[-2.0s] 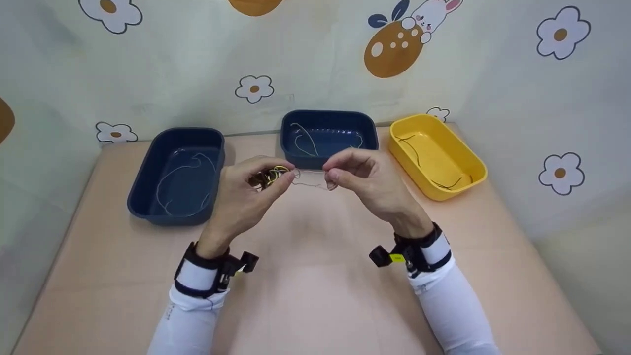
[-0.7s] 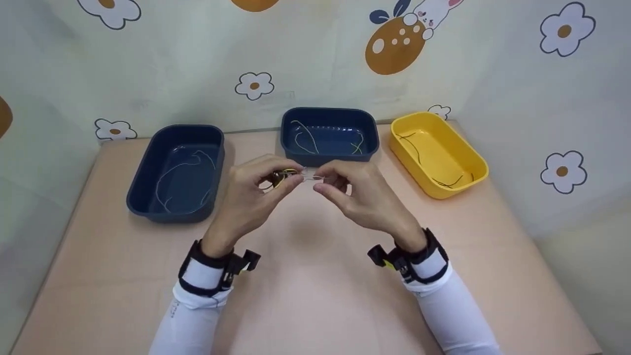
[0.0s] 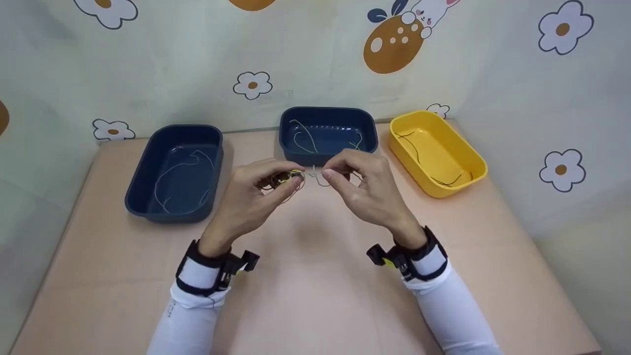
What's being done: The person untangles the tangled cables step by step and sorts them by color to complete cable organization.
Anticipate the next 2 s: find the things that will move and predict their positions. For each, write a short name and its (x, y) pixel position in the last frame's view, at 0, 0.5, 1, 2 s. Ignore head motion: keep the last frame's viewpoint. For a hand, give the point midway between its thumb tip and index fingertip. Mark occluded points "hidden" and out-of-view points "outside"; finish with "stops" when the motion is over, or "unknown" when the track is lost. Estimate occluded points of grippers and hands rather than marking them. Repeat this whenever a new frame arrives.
white cable: (315, 173) (318, 171) (325, 166) (332, 136)
white cable: hidden (297, 180) (300, 170) (237, 133)
yellow cable: (287, 177) (287, 177) (280, 173) (215, 140)
left hand: (299, 180) (297, 183) (288, 179) (222, 142)
right hand: (321, 177) (329, 174) (337, 169) (352, 154)

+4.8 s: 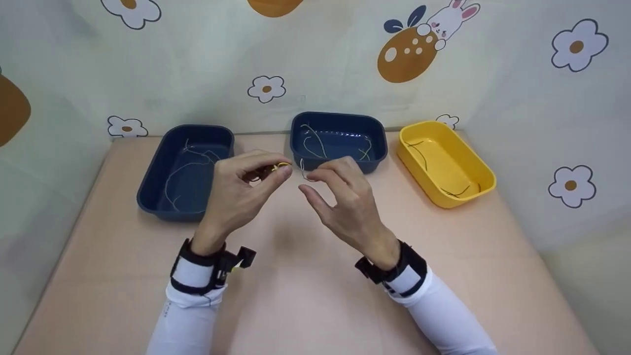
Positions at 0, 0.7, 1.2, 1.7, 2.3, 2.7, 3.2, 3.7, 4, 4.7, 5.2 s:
white cable: (301, 169) (312, 162) (297, 179) (312, 182) (314, 177) (314, 171) (315, 173) (331, 171) (326, 153) (232, 143) hidden
yellow cable: (278, 166) (252, 158) (238, 152) (261, 159) (294, 178) (278, 170) (271, 172) (257, 167) (237, 150) (194, 144) (184, 143)
black cable: (262, 174) hidden hidden hidden (279, 181) (262, 176) (252, 178) hidden hidden hidden hidden
left hand: (286, 170) (278, 173) (266, 165) (285, 175) (302, 182) (286, 176) (277, 178) (262, 173) (239, 153) (195, 144) (184, 141)
right hand: (300, 185) (325, 173) (321, 199) (315, 190) (316, 183) (330, 177) (338, 180) (345, 180) (339, 175) (239, 154) (193, 159)

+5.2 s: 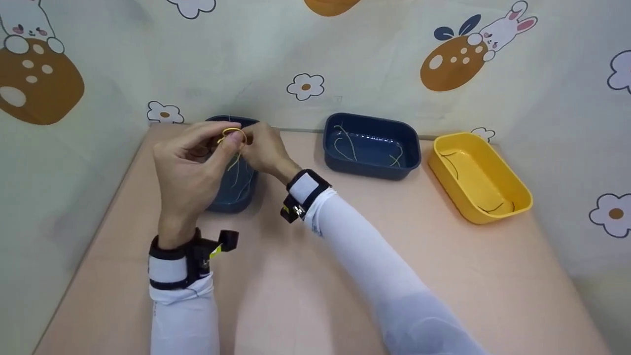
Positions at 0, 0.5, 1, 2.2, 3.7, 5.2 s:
yellow cable: (234, 135) (231, 135) (232, 135) (356, 172) (356, 184) (375, 170)
black cable: hidden hidden hidden (341, 176) (311, 154) (308, 148)
left hand: (234, 134) (230, 134) (232, 134) (351, 175) (303, 154) (300, 146)
right hand: (230, 150) (226, 168) (231, 172) (354, 184) (383, 201) (380, 186)

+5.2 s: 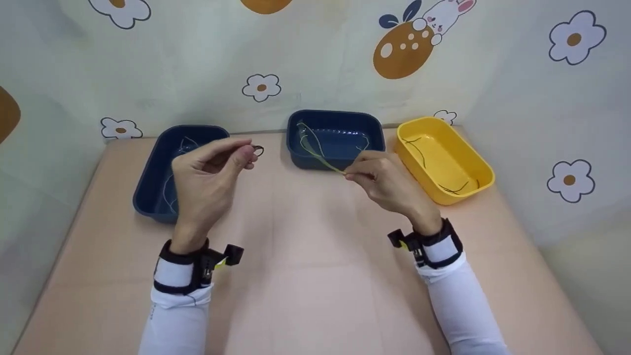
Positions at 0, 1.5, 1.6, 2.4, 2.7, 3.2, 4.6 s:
black cable: (257, 151) (280, 158) (284, 160) (312, 177) (317, 181) (313, 174) (298, 162)
left hand: (250, 149) (273, 158) (276, 159) (301, 177) (299, 180) (286, 172) (252, 151)
right hand: (341, 180) (322, 145) (321, 152) (314, 178) (318, 179) (329, 164) (323, 182)

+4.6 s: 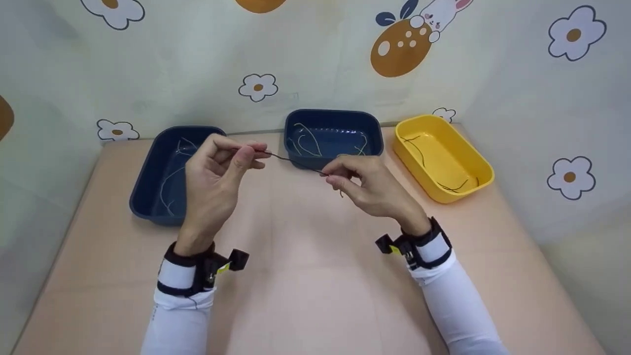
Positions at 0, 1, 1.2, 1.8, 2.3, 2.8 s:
black cable: (295, 163) (289, 162) (295, 157) (327, 158) (398, 151) (448, 134)
left hand: (248, 152) (239, 144) (246, 148) (280, 167) (356, 155) (407, 133)
right hand: (321, 182) (323, 184) (322, 186) (353, 173) (412, 169) (461, 161)

